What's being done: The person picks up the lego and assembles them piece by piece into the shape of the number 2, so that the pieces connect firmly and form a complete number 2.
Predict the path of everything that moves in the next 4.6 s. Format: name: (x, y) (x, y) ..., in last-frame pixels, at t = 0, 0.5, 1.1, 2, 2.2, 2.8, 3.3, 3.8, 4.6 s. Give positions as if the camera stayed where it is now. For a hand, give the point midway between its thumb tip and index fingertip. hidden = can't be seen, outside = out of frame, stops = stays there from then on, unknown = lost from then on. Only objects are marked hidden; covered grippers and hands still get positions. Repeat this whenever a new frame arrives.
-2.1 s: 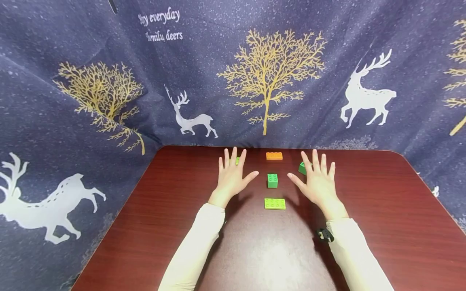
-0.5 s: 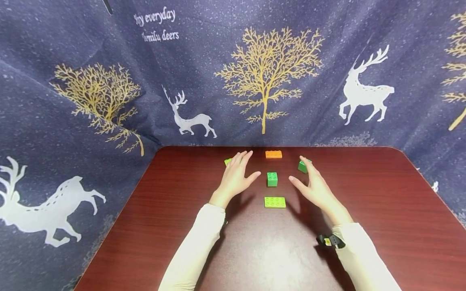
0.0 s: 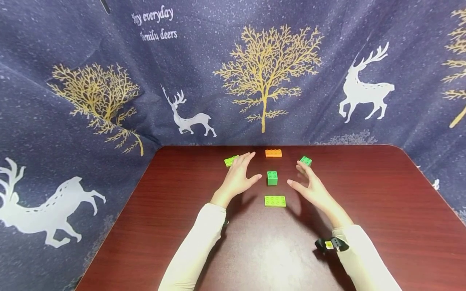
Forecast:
green square lego brick: (272, 178) (272, 178) (272, 178) (274, 178) (274, 178) (274, 179) (271, 179) (269, 181) (266, 189)
left hand: (257, 165) (261, 169) (267, 171) (272, 176) (273, 177) (272, 178) (270, 178) (268, 181) (264, 188)
right hand: (294, 172) (289, 180) (286, 188) (282, 199) stops

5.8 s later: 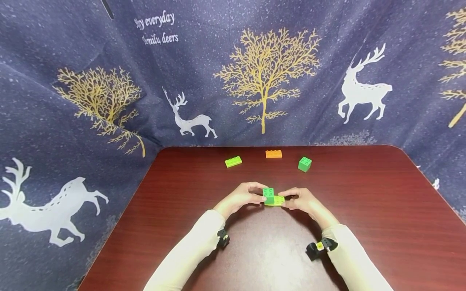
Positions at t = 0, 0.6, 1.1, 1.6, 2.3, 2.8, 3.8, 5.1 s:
right hand: (280, 201) (280, 201) (280, 201) (280, 200) (280, 201) (280, 201) (280, 202) (278, 171)

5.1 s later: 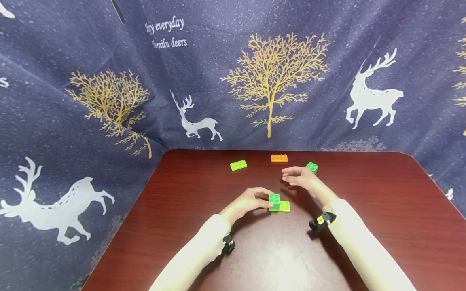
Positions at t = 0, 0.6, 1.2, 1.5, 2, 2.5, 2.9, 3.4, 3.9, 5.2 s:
lime green flat lego plate: (238, 165) (238, 165) (238, 165) (238, 165) (238, 165) (238, 165) (238, 165) (239, 166) (247, 168) (255, 165)
right hand: (283, 175) (276, 162) (264, 157) (258, 157) (252, 162) (246, 162) (244, 164) (242, 167) (248, 168) (257, 165)

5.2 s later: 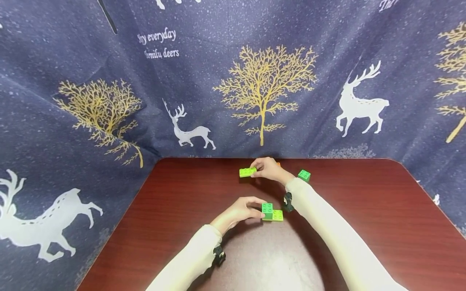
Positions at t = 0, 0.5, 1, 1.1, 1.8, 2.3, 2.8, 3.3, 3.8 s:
lime green flat lego plate: (248, 172) (255, 169) (263, 169) (265, 170) (277, 175) (282, 180) (282, 190) (278, 200) (274, 204)
right hand: (250, 173) (257, 170) (264, 171) (266, 171) (277, 178) (280, 182) (281, 193) (277, 203) (275, 207)

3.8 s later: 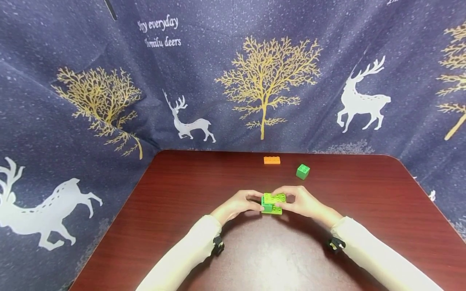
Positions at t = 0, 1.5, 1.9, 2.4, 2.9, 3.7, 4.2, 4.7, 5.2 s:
right hand: (275, 201) (270, 205) (269, 205) (270, 205) (270, 205) (270, 204) (271, 198) (281, 183) (299, 167)

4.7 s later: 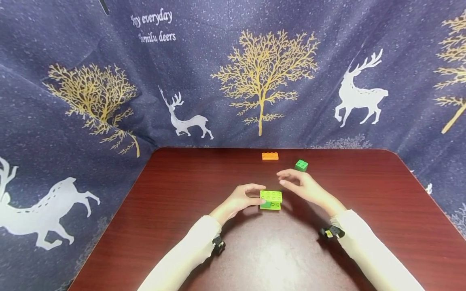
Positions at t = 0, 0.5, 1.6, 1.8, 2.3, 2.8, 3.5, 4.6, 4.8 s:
green square lego brick: (301, 167) (301, 167) (301, 167) (301, 167) (301, 167) (301, 166) (298, 168) (286, 182) (284, 185)
right hand: (279, 179) (296, 163) (302, 163) (301, 165) (302, 169) (302, 167) (298, 169) (286, 184) (284, 186)

